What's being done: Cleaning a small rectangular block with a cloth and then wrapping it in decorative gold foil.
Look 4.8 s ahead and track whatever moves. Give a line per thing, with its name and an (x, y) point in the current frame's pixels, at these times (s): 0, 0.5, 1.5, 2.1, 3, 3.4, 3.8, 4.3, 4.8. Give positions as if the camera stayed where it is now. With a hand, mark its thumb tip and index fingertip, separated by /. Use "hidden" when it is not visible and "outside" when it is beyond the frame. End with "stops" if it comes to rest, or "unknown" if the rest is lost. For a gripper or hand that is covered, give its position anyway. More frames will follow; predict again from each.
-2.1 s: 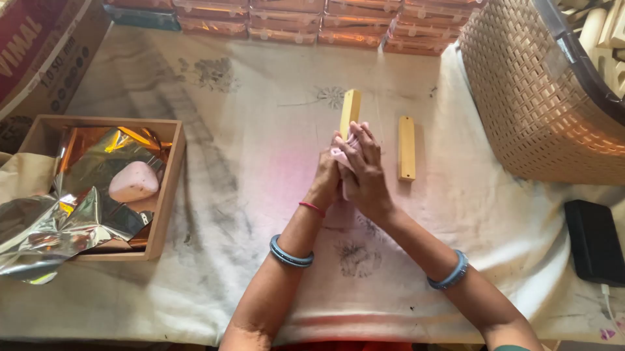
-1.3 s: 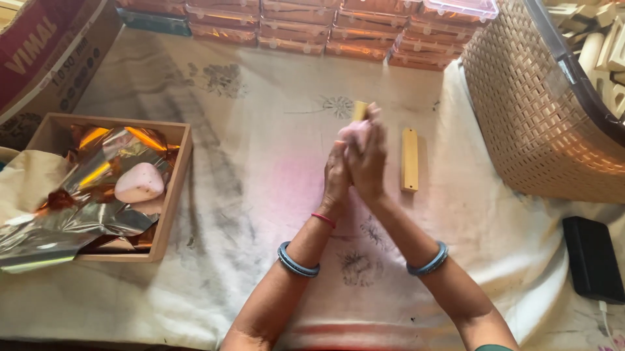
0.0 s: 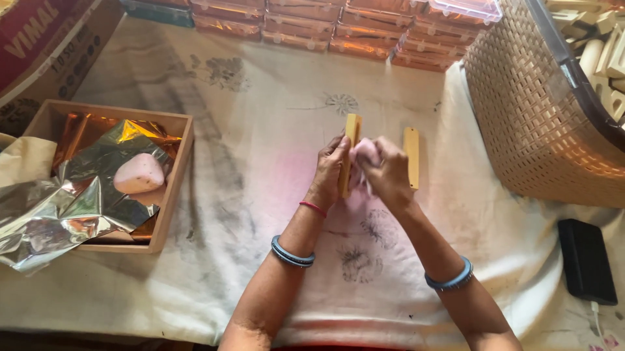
slotted yellow wooden block: (349, 154) (348, 152) (358, 166) (351, 170) (356, 178) (344, 139) (340, 143) (355, 167) (362, 182)
pink cloth: (365, 158) (361, 177) (369, 156) (368, 133) (366, 148) (353, 167) (343, 184) (364, 154) (384, 142)
left hand: (347, 139)/(356, 130) (348, 136)/(354, 127) (358, 138)/(371, 134) (345, 138)/(366, 163) (362, 141)/(374, 140) (338, 134)/(348, 136) (331, 125)/(346, 124) (351, 139)/(367, 140) (368, 145)/(381, 164)
right hand: (356, 157)/(368, 156) (357, 172)/(365, 168) (370, 162)/(380, 141) (367, 145)/(363, 122) (359, 170)/(350, 157) (342, 192)/(333, 177) (347, 197)/(329, 177) (363, 168)/(370, 138) (376, 161)/(381, 135)

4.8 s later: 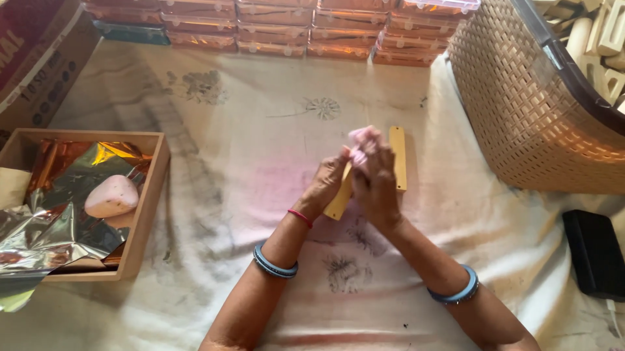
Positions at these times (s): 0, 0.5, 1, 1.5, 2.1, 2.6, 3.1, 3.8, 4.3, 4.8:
slotted yellow wooden block: (345, 187) (311, 148) (256, 115) (253, 160) stops
slotted yellow wooden block: (398, 158) (398, 158) (398, 158) (398, 158) (379, 157) (356, 171) (359, 165) stops
pink cloth: (361, 145) (328, 194) (354, 158) (441, 160) (366, 173) (376, 165) (381, 152) (391, 160) (345, 181) (363, 168)
left hand: (347, 150)/(363, 167) (298, 127)/(311, 142) (267, 123)/(252, 115) (417, 195)/(388, 155) (342, 191)/(335, 181) (346, 192)/(335, 183) (345, 175)/(344, 164) (343, 175)/(340, 155) (340, 177)/(344, 161) (337, 180)/(345, 158)
right hand: (355, 166)/(357, 139) (324, 191)/(329, 164) (349, 161)/(356, 141) (464, 131)/(447, 136) (355, 185)/(345, 171) (369, 181)/(361, 173) (381, 160)/(378, 142) (394, 151)/(392, 144) (348, 192)/(340, 184) (360, 177)/(355, 174)

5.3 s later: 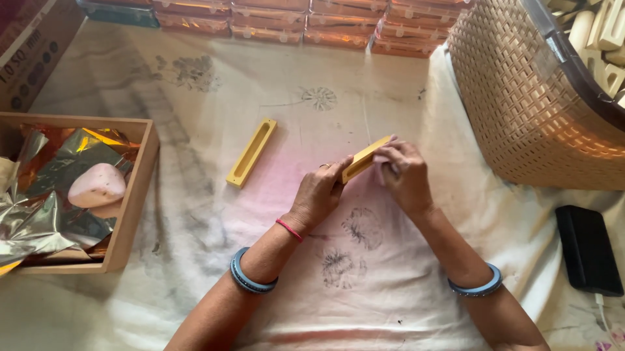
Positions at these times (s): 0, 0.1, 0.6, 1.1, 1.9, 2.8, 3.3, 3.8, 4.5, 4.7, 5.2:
slotted yellow wooden block: (366, 158) (365, 157) (366, 155) (365, 154) (357, 162) (356, 158) (352, 164) (363, 149) (348, 173) (362, 160) (344, 169)
pink cloth: (384, 159) (369, 168) (361, 169) (354, 165) (377, 150) (390, 157) (361, 153) (337, 181) (363, 158) (354, 161) (361, 160)
left hand: (340, 177)/(350, 156) (342, 177)/(350, 156) (343, 178)/(349, 156) (344, 173)/(341, 148) (341, 178)/(343, 168) (345, 168)/(335, 149) (346, 181)/(351, 164) (317, 147)/(353, 161) (352, 181)/(345, 159) (344, 175)/(341, 156) (345, 172)/(351, 162)
right hand: (380, 157)/(379, 150) (361, 173)/(365, 161) (359, 182)/(353, 175) (349, 179)/(350, 177) (372, 159)/(371, 147) (391, 155)/(391, 135) (364, 169)/(363, 148) (345, 201)/(330, 182) (369, 170)/(359, 160) (359, 180)/(347, 164) (366, 173)/(355, 150)

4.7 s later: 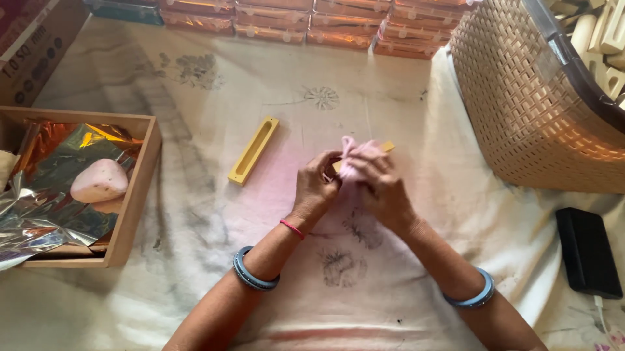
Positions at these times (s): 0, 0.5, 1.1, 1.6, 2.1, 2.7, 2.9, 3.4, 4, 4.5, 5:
slotted yellow wooden block: (363, 158) (346, 166) (327, 155) (338, 164) (339, 165) (308, 148) (317, 153) (338, 169) (321, 161) (260, 116) (271, 123)
pink cloth: (355, 159) (362, 159) (356, 180) (361, 155) (365, 151) (343, 196) (341, 165) (349, 143) (329, 181) (327, 186) (327, 187)
left hand: (345, 173)/(342, 154) (346, 170)/(353, 160) (321, 143)/(336, 146) (336, 152)/(350, 155) (336, 153)/(348, 155) (298, 137)/(315, 147) (292, 133)/(322, 134) (345, 157)/(348, 159) (317, 141)/(324, 156) (272, 122)/(251, 104) (276, 138)/(263, 119)
right hand: (360, 178)/(348, 162) (368, 171)/(357, 148) (351, 183)/(350, 167) (353, 152)/(366, 143) (362, 140)/(366, 139) (336, 199)/(336, 190) (340, 174)/(347, 155) (353, 153)/(358, 135) (326, 185)/(330, 176) (317, 186)/(317, 180) (318, 190)/(317, 181)

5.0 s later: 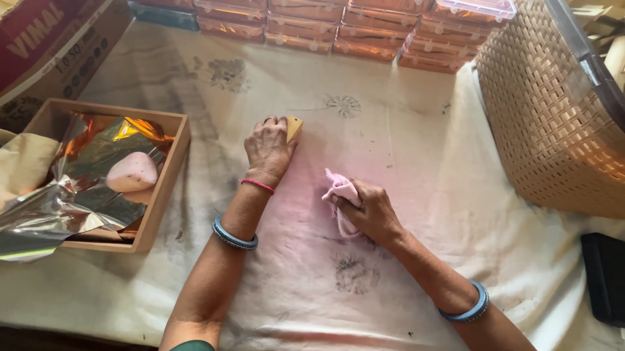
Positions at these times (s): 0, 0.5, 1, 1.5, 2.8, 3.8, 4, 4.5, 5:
slotted yellow wooden block: (279, 151) (283, 148) (354, 169) (349, 175) (345, 173) (384, 170) stops
slotted yellow wooden block: (291, 130) (282, 138) (357, 158) (352, 164) (346, 160) (389, 158) stops
pink cloth: (342, 196) (340, 199) (402, 196) (488, 215) stops
left hand: (295, 144)/(283, 125) (283, 158)/(269, 144) (343, 169)/(344, 153) (324, 187)/(322, 138) (307, 195)/(304, 162) (69, 129)/(67, 118) (79, 151)/(77, 137) (93, 155)/(93, 146) (81, 130)/(82, 123)
right hand: (333, 198)/(332, 189) (331, 200)/(330, 191) (391, 205)/(390, 198) (450, 213)/(472, 177) (360, 174)/(352, 149) (397, 175)/(403, 150) stops

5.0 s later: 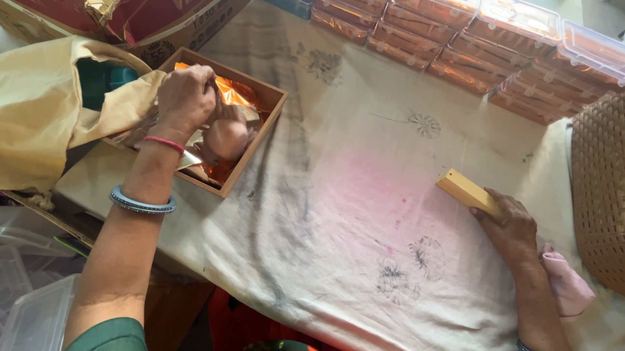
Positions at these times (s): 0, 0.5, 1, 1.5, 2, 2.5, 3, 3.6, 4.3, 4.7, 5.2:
slotted yellow wooden block: (466, 199) (468, 200) (473, 199) (510, 199) stops
slotted yellow wooden block: (470, 191) (472, 192) (474, 191) (496, 190) stops
gold and silver foil sheet: (193, 135) (106, 73) (317, 146) (423, 162) (428, 166) (439, 191) (433, 214) (402, 207) (414, 192) stops
left hand: (213, 83)/(215, 77) (173, 2)/(163, 15) (389, 115)/(390, 109) (428, 153)/(428, 146) (423, 143)/(424, 142) (422, 152)/(426, 157) (412, 192)/(425, 178) (390, 158)/(386, 154) (405, 199)/(418, 181) (396, 209)/(419, 185) (399, 205)/(416, 188)
right hand: (472, 210)/(487, 189) (474, 210)/(491, 189) (472, 210)/(493, 183) (462, 218)/(452, 176) (398, 222)/(466, 196) (448, 211)/(484, 187) (505, 232)/(498, 219) (442, 200)/(440, 211) (444, 200)/(449, 201) (432, 214)/(445, 212) (390, 226)/(394, 214)

